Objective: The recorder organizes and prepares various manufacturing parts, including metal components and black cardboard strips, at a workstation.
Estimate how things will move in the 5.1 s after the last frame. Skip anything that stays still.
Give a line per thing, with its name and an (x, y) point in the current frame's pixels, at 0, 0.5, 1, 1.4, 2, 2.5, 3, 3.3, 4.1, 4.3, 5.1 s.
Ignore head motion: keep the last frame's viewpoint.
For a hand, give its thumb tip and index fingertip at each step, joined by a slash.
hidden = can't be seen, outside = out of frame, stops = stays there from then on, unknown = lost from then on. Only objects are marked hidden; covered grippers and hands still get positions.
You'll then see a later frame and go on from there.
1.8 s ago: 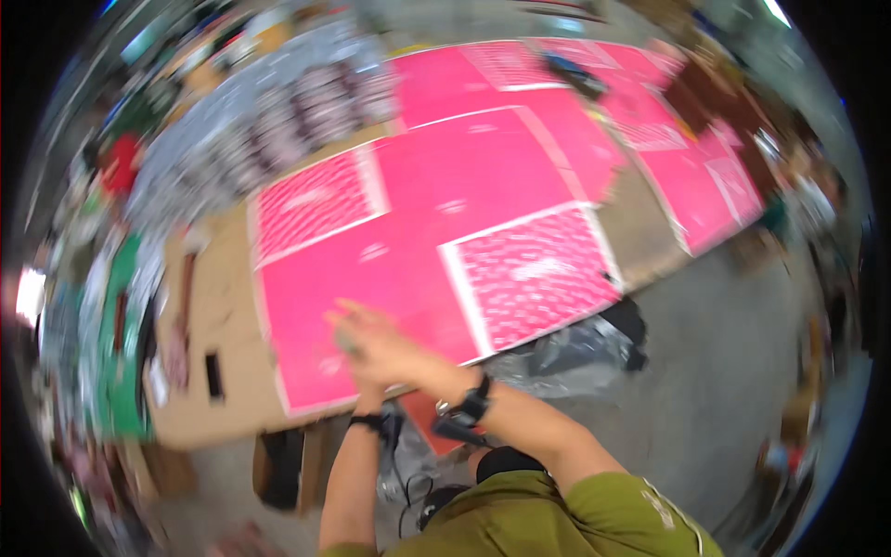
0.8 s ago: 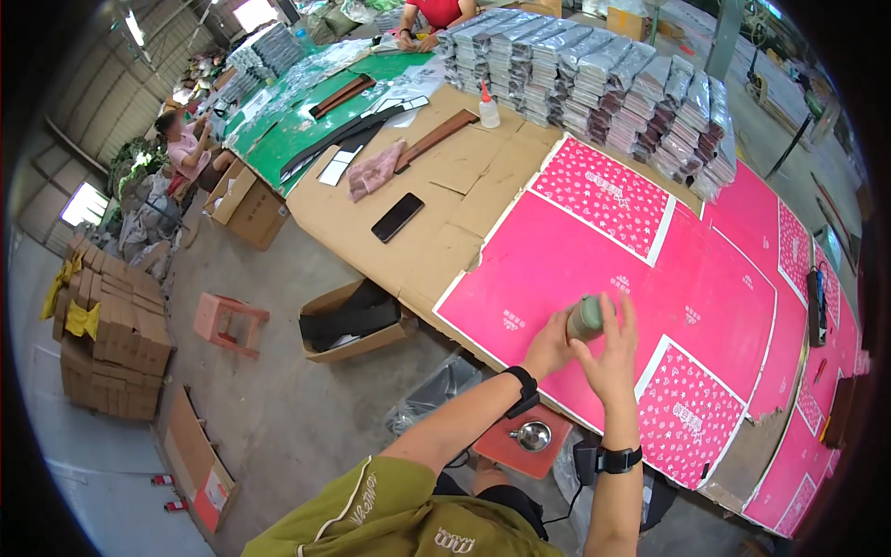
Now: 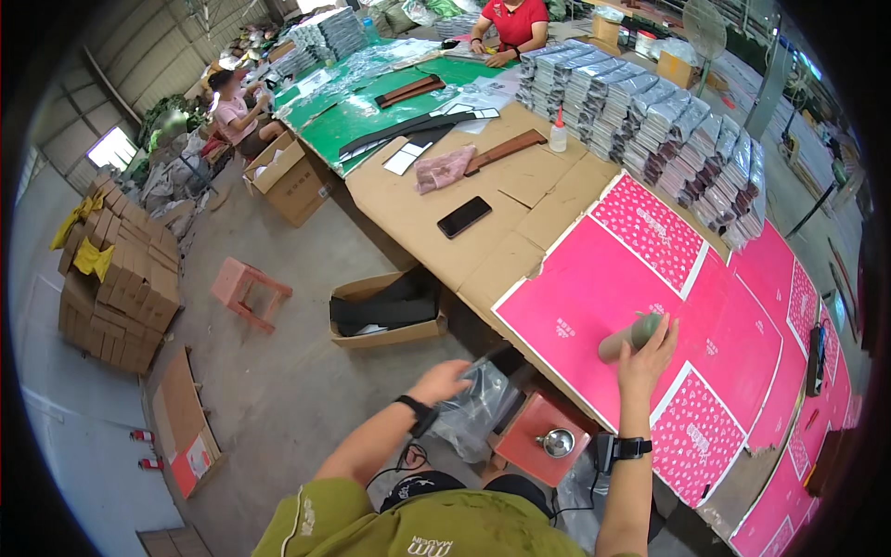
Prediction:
left hand: (468, 385)/(466, 366) (323, 463)/(319, 450) (297, 471)/(294, 454) (273, 510)/(272, 495) (207, 464)/(212, 451) (174, 376)/(184, 368) (184, 336)/(196, 330) (187, 326)/(199, 319) unknown
right hand: (630, 344)/(666, 314) (518, 443)/(520, 418) (442, 435)/(439, 424) (411, 424)/(410, 413) (386, 380)/(393, 371) (319, 412)/(330, 414) (293, 422)/(302, 425) (300, 424)/(309, 426) (329, 429)/(342, 434) (356, 413)/(366, 420) (447, 418)/(439, 420)

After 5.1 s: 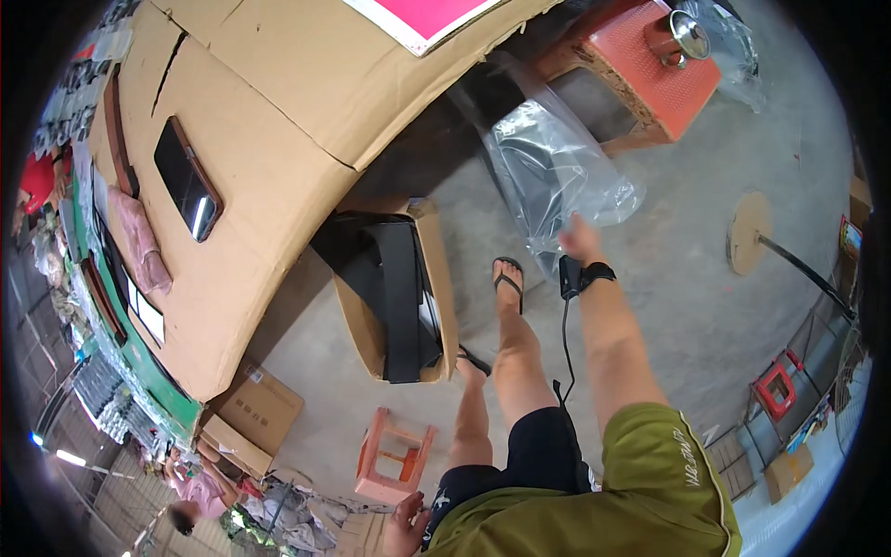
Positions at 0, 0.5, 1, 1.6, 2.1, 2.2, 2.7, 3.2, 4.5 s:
clear plastic bag: (550, 160) (559, 212) outside (266, 487) (294, 506) (298, 501) (314, 490) (312, 496) (326, 502)
stack of black cardboard strips: (532, 156) (513, 211) (343, 541) (296, 505) (300, 502) (298, 491) (296, 470) (281, 465) (328, 477)
left hand: (427, 513)/(415, 494) (414, 476)/(405, 458) (354, 446)/(389, 428) (292, 504)/(292, 479) (291, 528)/(284, 503) (289, 520)/(284, 501) (271, 506)/(271, 482) (271, 506)/(272, 481) (286, 517)/(290, 496)
right hand: (569, 210)/(569, 221) (566, 295)/(574, 267) outside/(398, 556) (415, 548)/(394, 530) (358, 556)/(335, 533) (362, 535)/(352, 522) (389, 519)/(382, 504) (388, 546)/(366, 526) outside/(450, 542)

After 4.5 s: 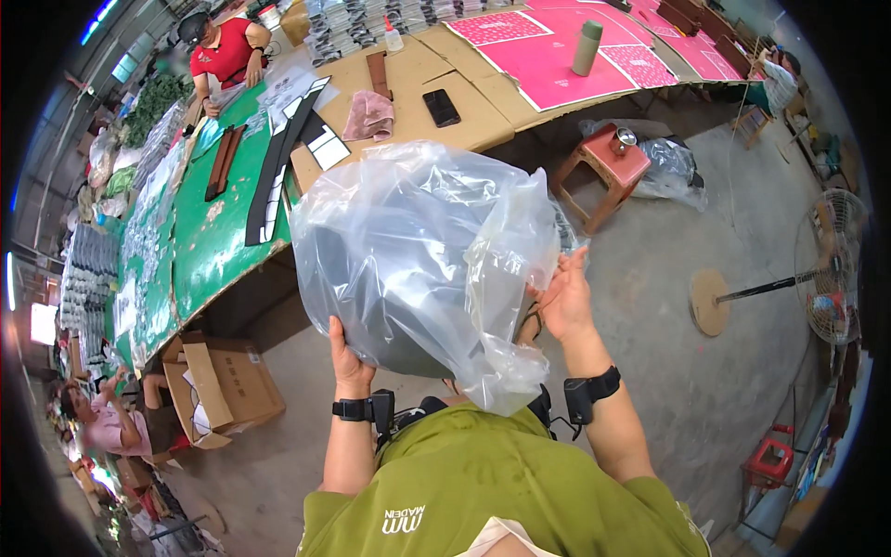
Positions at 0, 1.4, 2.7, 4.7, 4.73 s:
clear plastic bag: (425, 265) (412, 239) (395, 331) (308, 410) (309, 401)
stack of black cardboard strips: (397, 306) (364, 282) (439, 290) (449, 307) (455, 303)
left hand: (328, 317)/(353, 298) (349, 321)/(374, 300) (305, 380)/(317, 383) (274, 481)/(278, 466) (270, 479)/(273, 463)
right hand: (577, 250)/(543, 254) (425, 353)/(434, 296) (492, 258)/(468, 265) (479, 294)/(480, 306) (480, 300)/(485, 312)

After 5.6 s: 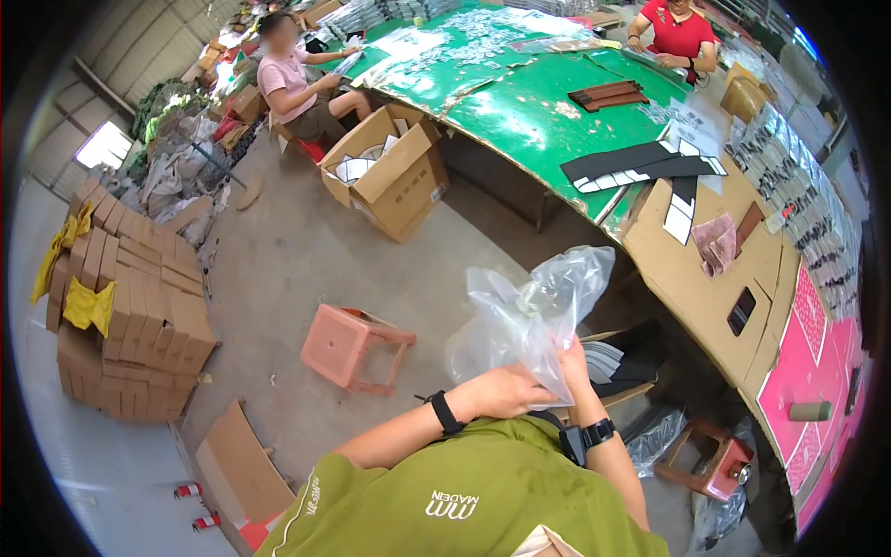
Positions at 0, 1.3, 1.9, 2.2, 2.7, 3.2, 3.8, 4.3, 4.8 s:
clear plastic bag: (526, 320) (481, 279) (495, 272) (511, 264) (535, 293) (547, 370) (492, 442) (441, 518) (352, 394)
left hand: (529, 405)/(552, 400) (449, 343)/(442, 317) (450, 352)/(444, 314) (478, 365)/(467, 330) (469, 370)/(470, 336) (485, 394)/(486, 374) (494, 490)/(483, 471) (460, 520)/(410, 493) (367, 389)/(358, 368)
right hand: (544, 347)/(549, 323) (584, 344)/(573, 343) (562, 344)/(529, 353) (567, 346)/(527, 363) (577, 376)/(544, 367) (595, 363)/(550, 367) (531, 419)/(523, 403) (463, 488)/(445, 484) (388, 394)/(366, 376)

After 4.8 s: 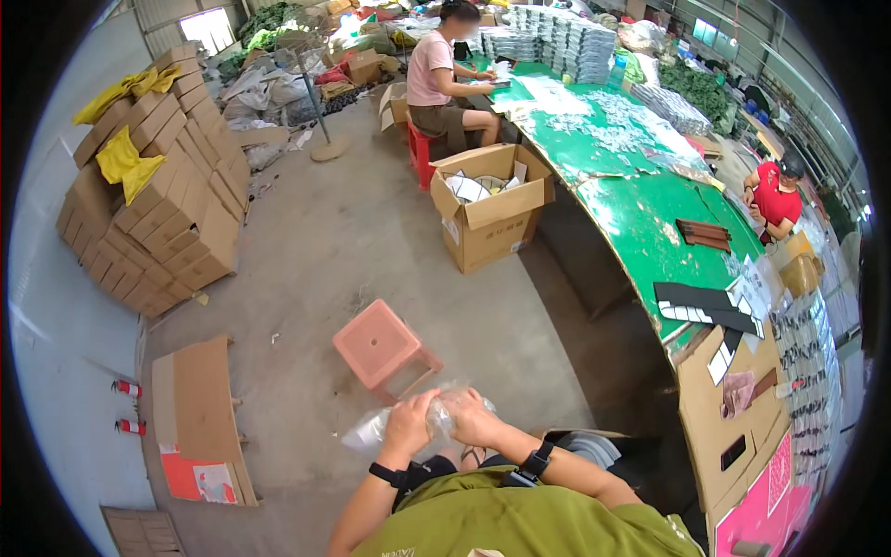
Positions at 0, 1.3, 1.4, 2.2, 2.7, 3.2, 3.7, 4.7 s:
clear plastic bag: (429, 416) (476, 172) (479, 175) (492, 227) (496, 188) stops
small black rectangular piece: hidden (506, 148) (506, 148) (506, 148) (506, 148) (499, 154) (532, 118) (601, 160)
left hand: (433, 414)/(436, 391) (460, 189)/(443, 168) (468, 195)/(450, 173) (488, 235)/(483, 217) (501, 158)/(498, 155) (500, 163)/(496, 161) (524, 129)/(526, 123) (596, 173)/(593, 168)
right hand: (449, 425)/(437, 401) (591, 248)/(607, 234) (591, 250)/(608, 235) (596, 246)/(611, 234) (595, 250)/(611, 240) (634, 254)/(644, 265) (658, 331)/(666, 341) (614, 221)/(617, 212)

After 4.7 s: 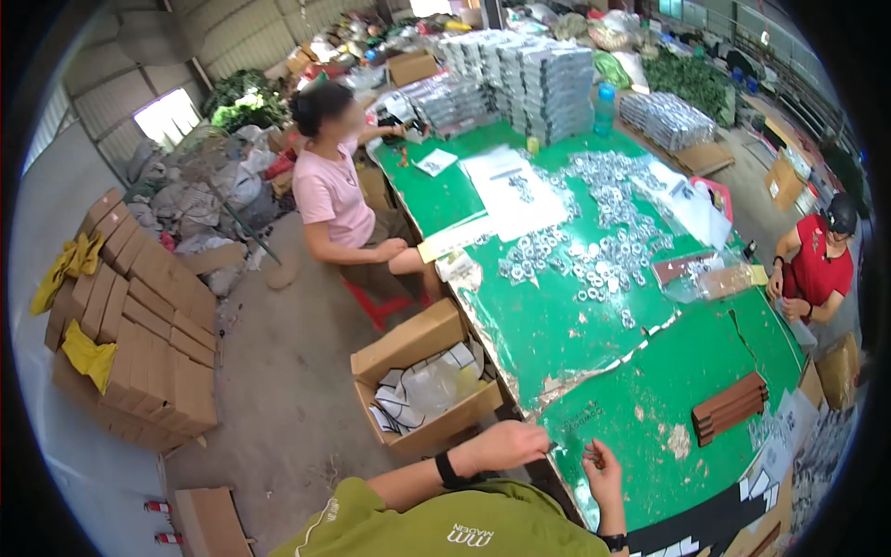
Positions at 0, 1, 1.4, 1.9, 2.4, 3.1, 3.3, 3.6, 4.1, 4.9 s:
small black rectangular piece: (551, 446) (619, 463) (614, 462) (602, 472) (608, 485) (599, 484) (593, 478) (587, 478) (610, 489) (625, 491)
left hand: (542, 457)/(538, 449) (604, 474)/(610, 463) (584, 480)/(598, 457) (578, 494)/(587, 472) (583, 495)/(591, 485) (577, 494)/(597, 487) (572, 489)/(600, 478) (569, 490)/(594, 475) (584, 498)/(598, 488) (584, 502)/(616, 488)
right hand: (584, 464)/(594, 442) (611, 470)/(626, 451) (608, 472)/(617, 446) (596, 484)/(603, 460) (602, 497)/(609, 476) (667, 466)/(699, 416) (756, 396)/(783, 365) (629, 474)/(634, 449) (600, 500)/(602, 478) (610, 500)/(620, 480)

